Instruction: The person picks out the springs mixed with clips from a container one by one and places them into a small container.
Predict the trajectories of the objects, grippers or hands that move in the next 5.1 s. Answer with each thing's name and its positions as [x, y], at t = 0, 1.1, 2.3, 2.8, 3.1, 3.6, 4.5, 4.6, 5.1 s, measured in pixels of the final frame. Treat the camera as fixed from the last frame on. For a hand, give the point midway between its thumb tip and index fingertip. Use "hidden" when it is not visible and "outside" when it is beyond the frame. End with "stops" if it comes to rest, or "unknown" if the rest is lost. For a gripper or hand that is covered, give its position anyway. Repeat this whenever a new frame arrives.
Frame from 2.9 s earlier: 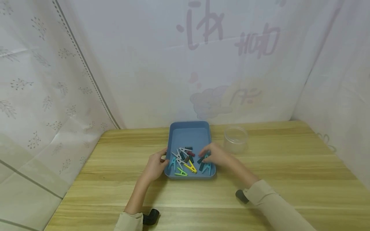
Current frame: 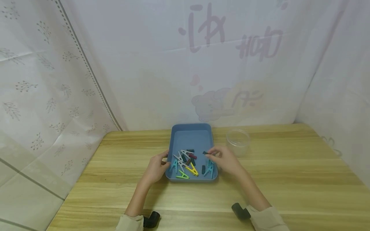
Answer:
dark green spring: [206, 153] [213, 150] [216, 147] [218, 146] [220, 145] [222, 144] [225, 142] [225, 141] [228, 140]
right hand: [213, 156] [220, 153] [224, 151] [226, 149] [228, 148] [230, 147] [233, 144] [234, 144] [236, 143]

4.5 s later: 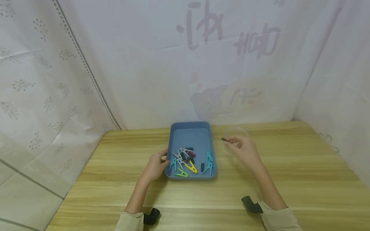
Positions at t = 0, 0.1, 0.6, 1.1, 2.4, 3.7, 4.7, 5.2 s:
dark green spring: [224, 139] [224, 139] [227, 138] [229, 136] [236, 134] [241, 132] [238, 139] [238, 139]
right hand: [232, 142] [232, 141] [235, 140] [237, 139] [244, 136] [249, 135] stops

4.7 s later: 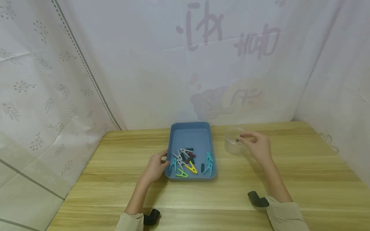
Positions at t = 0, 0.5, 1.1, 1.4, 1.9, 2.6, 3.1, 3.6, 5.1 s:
dark green spring: [238, 140] [238, 140] [227, 147] stops
right hand: [247, 137] [247, 136] [248, 134] [248, 134] [248, 134] [246, 133] [243, 133] [240, 134] [223, 145]

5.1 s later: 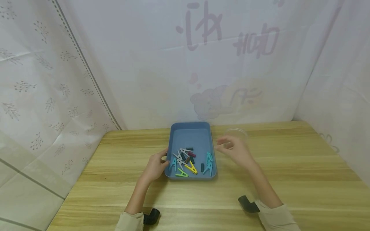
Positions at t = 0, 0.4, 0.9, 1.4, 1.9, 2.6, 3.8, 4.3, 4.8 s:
dark green spring: [202, 167] [202, 167] [202, 167] [202, 167] [202, 167] [203, 167] [202, 162] [202, 159] [203, 155]
right hand: [223, 145] [218, 149] [213, 154] [210, 159] [208, 166] [209, 171] [209, 164] [209, 161] [209, 157]

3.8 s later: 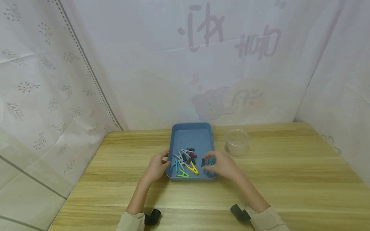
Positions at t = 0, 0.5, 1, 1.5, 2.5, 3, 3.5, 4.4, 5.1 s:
dark green spring: [203, 163] [203, 160] [204, 156] [208, 153] [220, 143] [226, 140] [231, 137] [238, 135] [241, 137]
right hand: [210, 165] [210, 161] [210, 158] [215, 155] [227, 145] [232, 141] [237, 137] [245, 135] [248, 137]

